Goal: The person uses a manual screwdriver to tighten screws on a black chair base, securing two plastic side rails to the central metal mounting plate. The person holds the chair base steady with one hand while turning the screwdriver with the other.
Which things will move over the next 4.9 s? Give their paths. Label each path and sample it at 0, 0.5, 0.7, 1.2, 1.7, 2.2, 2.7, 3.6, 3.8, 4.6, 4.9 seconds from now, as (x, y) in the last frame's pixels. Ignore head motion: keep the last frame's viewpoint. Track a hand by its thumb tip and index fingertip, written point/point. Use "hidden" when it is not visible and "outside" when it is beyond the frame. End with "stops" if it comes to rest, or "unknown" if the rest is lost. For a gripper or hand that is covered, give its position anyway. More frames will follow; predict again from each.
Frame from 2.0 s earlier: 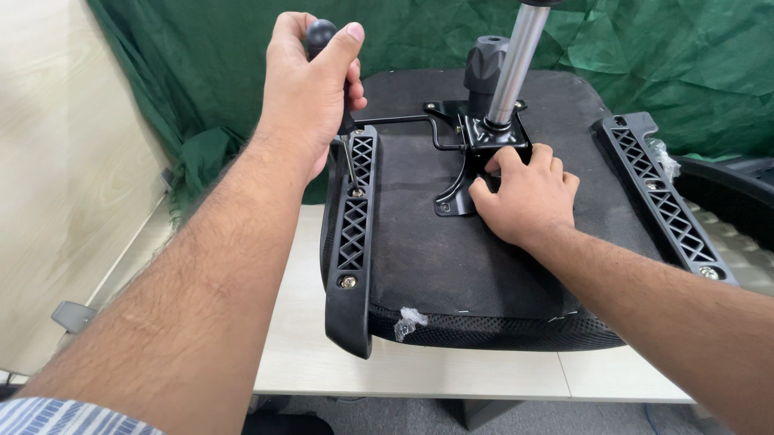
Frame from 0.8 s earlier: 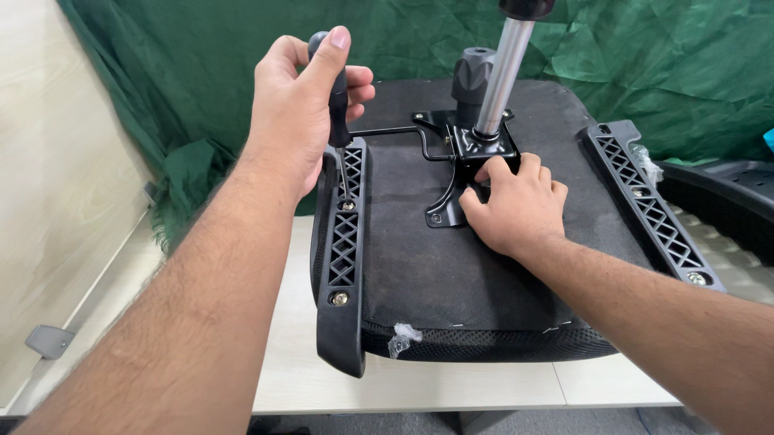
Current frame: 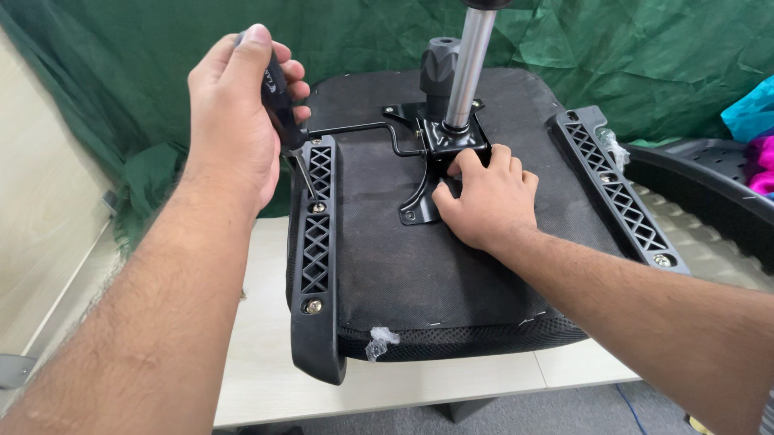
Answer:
black-handled screwdriver: (284, 121) (303, 111) (295, 117) (280, 117) (293, 127) (299, 125) (303, 117) (293, 128) (297, 118) (318, 88) (316, 80)
left hand: (258, 30)/(275, 57) (289, 16)/(308, 56) (276, 19)/(297, 57) (251, 17)/(277, 49) (287, 35)/(283, 54) (304, 40)/(280, 55) (297, 28)/(311, 61) (292, 27)/(283, 44) (282, 38)/(300, 50) (337, 79)/(337, 68) (338, 90)/(326, 62)
right hand: (441, 189)/(459, 169) (442, 188)/(459, 168) (441, 189)/(459, 169) (441, 189)/(459, 168) (441, 191)/(457, 170) (440, 191)/(456, 171) (440, 189)/(456, 169) (441, 188)/(458, 167) (441, 189)/(458, 168) (409, 153)/(417, 136) (297, 129)/(300, 112)

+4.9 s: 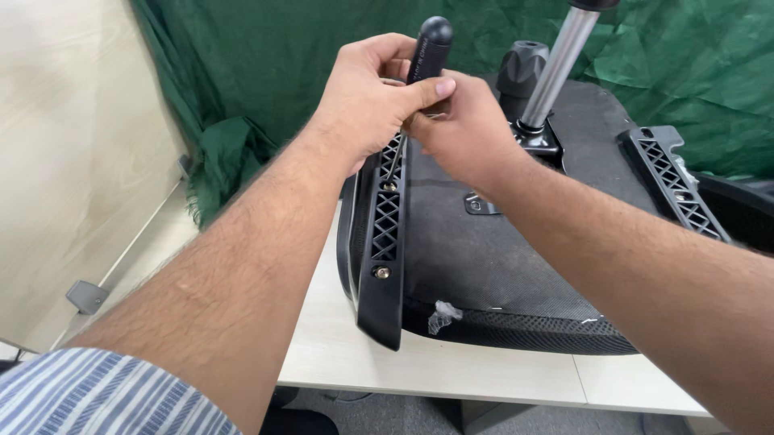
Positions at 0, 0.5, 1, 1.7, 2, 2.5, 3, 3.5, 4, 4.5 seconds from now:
black-handled screwdriver: (422, 75) (402, 90) (396, 95) (395, 110) (399, 111) (400, 101) (384, 97) (393, 93) (373, 99) (384, 99)
left hand: (445, 85)/(433, 59) (373, 192)/(368, 175) (392, 194)/(390, 184) (389, 202)/(384, 191) (393, 199)/(388, 193) (392, 196)/(388, 189) (393, 198)/(388, 195) (392, 195)/(384, 192) (389, 199)/(390, 191) (393, 196)/(381, 199)
right hand: (397, 117)/(397, 103) (389, 109)/(413, 56) (389, 99)/(407, 45) (395, 90)/(387, 29) (379, 84)/(389, 38) (394, 76)/(390, 28) (376, 88)/(374, 24) (379, 92)/(383, 28) (357, 96)/(350, 36) (363, 80)/(368, 36)

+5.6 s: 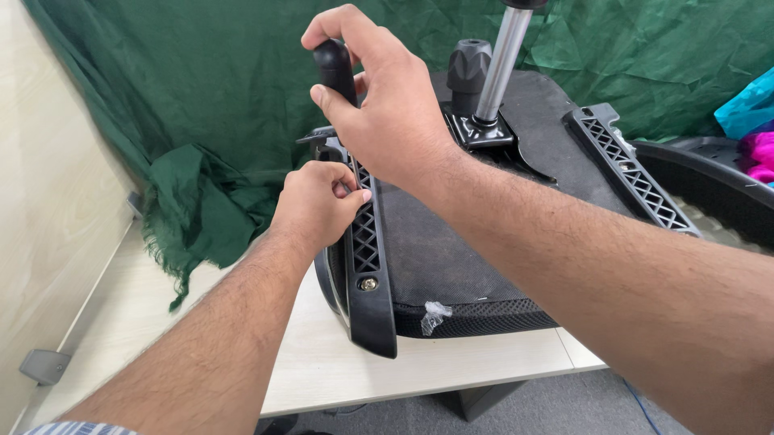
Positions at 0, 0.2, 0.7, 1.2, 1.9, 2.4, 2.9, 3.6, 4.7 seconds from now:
black-handled screwdriver: (343, 106) (345, 100) (342, 100) (354, 106) (348, 111) (361, 107) (362, 107) (362, 100) (358, 108)
left hand: (367, 199)/(353, 201) (366, 195)/(353, 200) (360, 199)/(356, 194) stops
right hand: (320, 90)/(310, 43) (334, 89)/(317, 37) (333, 87)/(315, 35) (347, 85)/(337, 15) (343, 81)/(329, 37) (356, 74)/(346, 29) (359, 75)/(354, 28) (360, 66)/(361, 14) (352, 90)/(346, 34)

